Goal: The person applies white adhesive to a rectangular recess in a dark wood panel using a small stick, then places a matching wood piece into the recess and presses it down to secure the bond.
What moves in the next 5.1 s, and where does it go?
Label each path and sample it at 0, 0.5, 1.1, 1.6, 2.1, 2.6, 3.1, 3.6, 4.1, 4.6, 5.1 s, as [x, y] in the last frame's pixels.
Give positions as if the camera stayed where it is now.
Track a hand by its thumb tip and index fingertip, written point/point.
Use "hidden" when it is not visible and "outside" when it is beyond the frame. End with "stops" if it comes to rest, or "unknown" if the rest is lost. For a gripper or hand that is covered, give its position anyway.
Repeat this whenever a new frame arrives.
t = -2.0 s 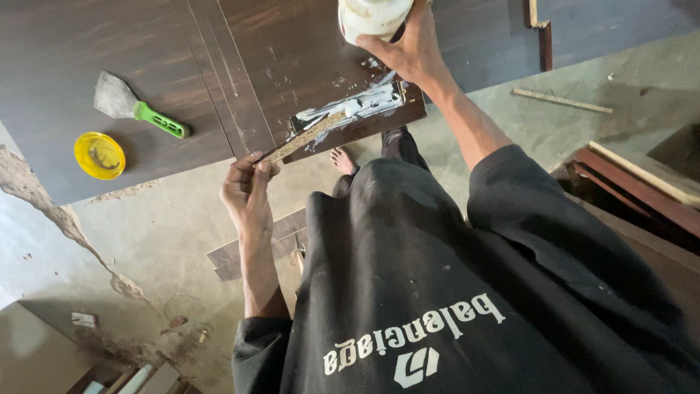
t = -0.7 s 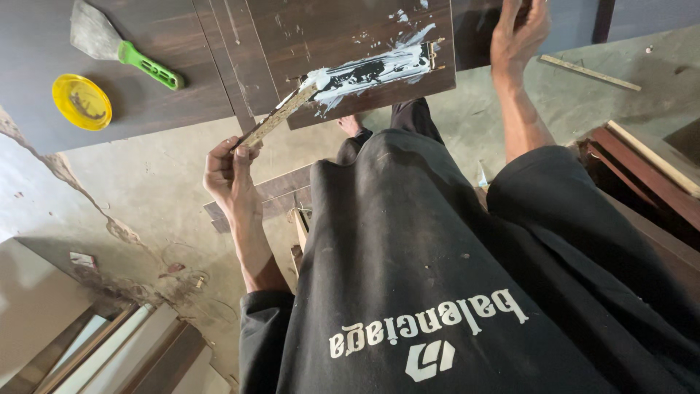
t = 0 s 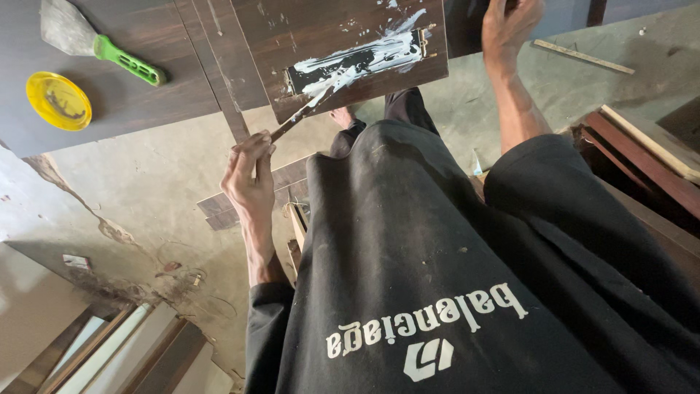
small wooden glue stick: [300, 113] [304, 103] [313, 88] [320, 87] [313, 85] [312, 90] [307, 107] [330, 107] [287, 127] [304, 96] [292, 88]
left hand: [266, 146]/[267, 140] [289, 131]/[279, 117] [291, 122]/[282, 109] [293, 117]/[292, 102] [281, 116]/[279, 111] [284, 122]/[280, 117] [293, 144]/[292, 135] [310, 148]/[314, 139] [272, 164]/[268, 155] [287, 118]/[284, 103] [269, 96]/[269, 83]
right hand: outside outside outside/[504, 12] outside/[505, 16] outside/[505, 16] outside/[507, 7] outside/[508, 4] outside outside outside/[505, 3] outside

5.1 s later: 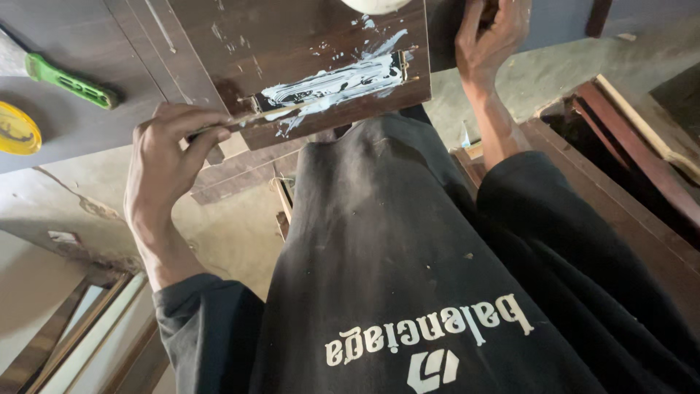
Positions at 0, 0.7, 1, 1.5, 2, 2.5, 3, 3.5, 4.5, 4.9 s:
white glue bottle: [375, 4] [375, 4] [375, 4] [375, 4] [375, 4] [375, 4] [375, 4] [375, 4] [375, 4] outside
small wooden glue stick: [254, 119] [233, 137] [319, 103] [237, 129] [280, 125] [285, 126] [278, 130] [166, 255] hidden hidden
left hand: [227, 132]/[226, 116] [199, 166]/[193, 149] [289, 130]/[286, 123] [219, 174]/[212, 168] [254, 162]/[248, 153] [260, 161]/[257, 158] [263, 179]/[267, 166] [182, 277]/[170, 273] [392, 74]/outside outside
right hand: outside outside outside/[494, 4] outside outside outside outside [469, 18]/[469, 32] outside outside

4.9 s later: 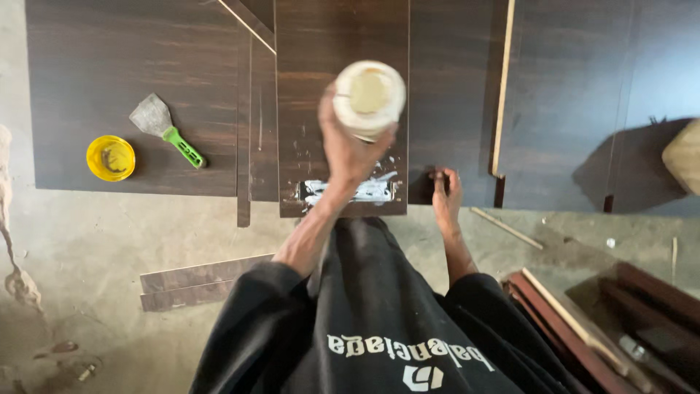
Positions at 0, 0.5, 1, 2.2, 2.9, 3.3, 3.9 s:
white glue bottle: [369, 101] [129, 72] [221, 58] stops
dark wood panel with rectangular recess: [339, 66] [359, 96] [377, 109] [421, 86] [438, 84] [420, 63] [422, 68]
left hand: [388, 127]/[325, 88] [151, 84]/[56, 86] [316, 137]/[318, 147] unknown
right hand: [440, 173]/[439, 172] [449, 188]/[437, 184] [456, 181]/[446, 169] [404, 192]/[389, 187] [435, 183]/[438, 185] [423, 182]/[414, 189] [424, 184]/[417, 188]

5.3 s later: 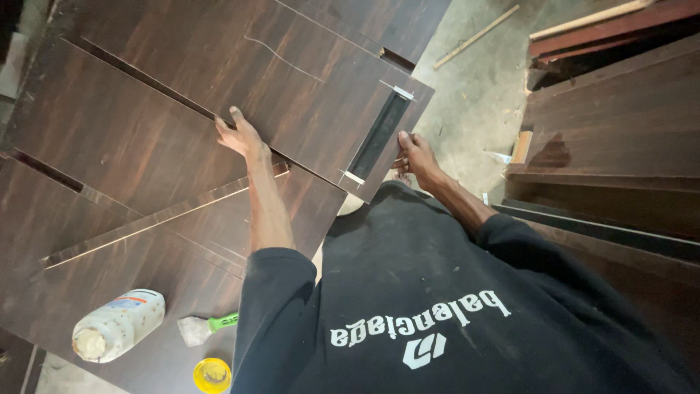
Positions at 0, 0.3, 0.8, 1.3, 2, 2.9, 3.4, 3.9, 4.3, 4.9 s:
dark wood panel with rectangular recess: [268, 71] [261, 73] [264, 78] [262, 87] [271, 93] [257, 75] [251, 69] [248, 66] [246, 66] [263, 58]
left hand: [233, 106]/[215, 113] [229, 108]/[220, 112] [241, 114]/[217, 113] [240, 119]/[220, 122] [235, 121]/[217, 126] [231, 117]/[217, 121] [233, 116]/[207, 117] [232, 112]/[205, 116] [232, 111]/[203, 116] [390, 150]/[377, 121]
right hand: [403, 133]/[398, 144] [404, 130]/[396, 144] [404, 126]/[399, 140] [400, 125]/[395, 142] [396, 127]/[397, 139] [393, 138]/[396, 139] [391, 133]/[397, 132] [388, 132]/[396, 130] [388, 129]/[399, 126] [409, 101]/[412, 89]

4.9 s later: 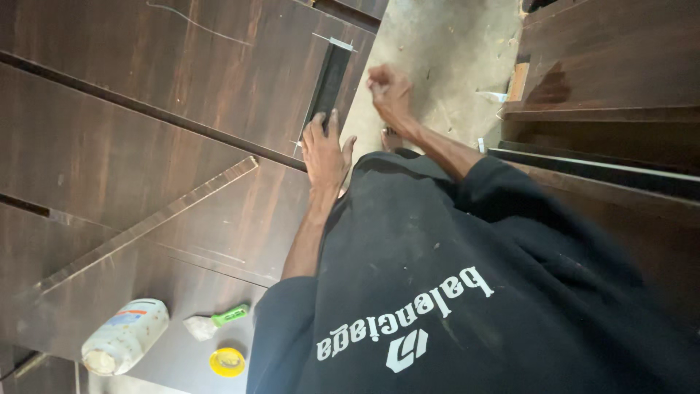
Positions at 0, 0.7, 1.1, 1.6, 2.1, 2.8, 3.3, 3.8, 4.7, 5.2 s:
dark wood panel with rectangular recess: [191, 55] [204, 61] [224, 65] [218, 71] [201, 53] [193, 62] [230, 91] [233, 86] [236, 91] [229, 92]
left hand: [352, 139]/[334, 110] [352, 135]/[343, 107] [356, 135]/[344, 106] [358, 131]/[345, 105] [202, 94]/[161, 107] [160, 81]/[116, 86] [175, 91]/[132, 96] [186, 94]/[138, 100] [189, 91]/[136, 99] [188, 98]/[132, 103]
right hand: [369, 81]/[370, 67] [382, 80]/[365, 64] [386, 77]/[368, 61] [387, 71]/[369, 55] [383, 60]/[367, 44] [383, 61]/[368, 61] [384, 76]/[367, 63] [237, 9]/outside [298, 46]/outside [315, 63]/[294, 7]

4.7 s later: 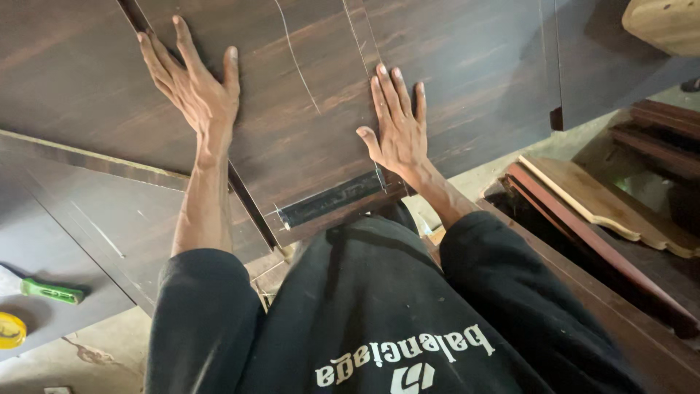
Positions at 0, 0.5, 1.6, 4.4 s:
dark wood panel with rectangular recess: [273, 98] [267, 94] [238, 92] [210, 76]
left hand: [231, 57]/[173, 17] [225, 61]/[166, 17] [160, 50]/[118, 7] [191, 94]/[142, 67]
right hand: [358, 122]/[376, 74] [358, 145]/[381, 96] [404, 165]/[406, 159] [353, 168]/[353, 162]

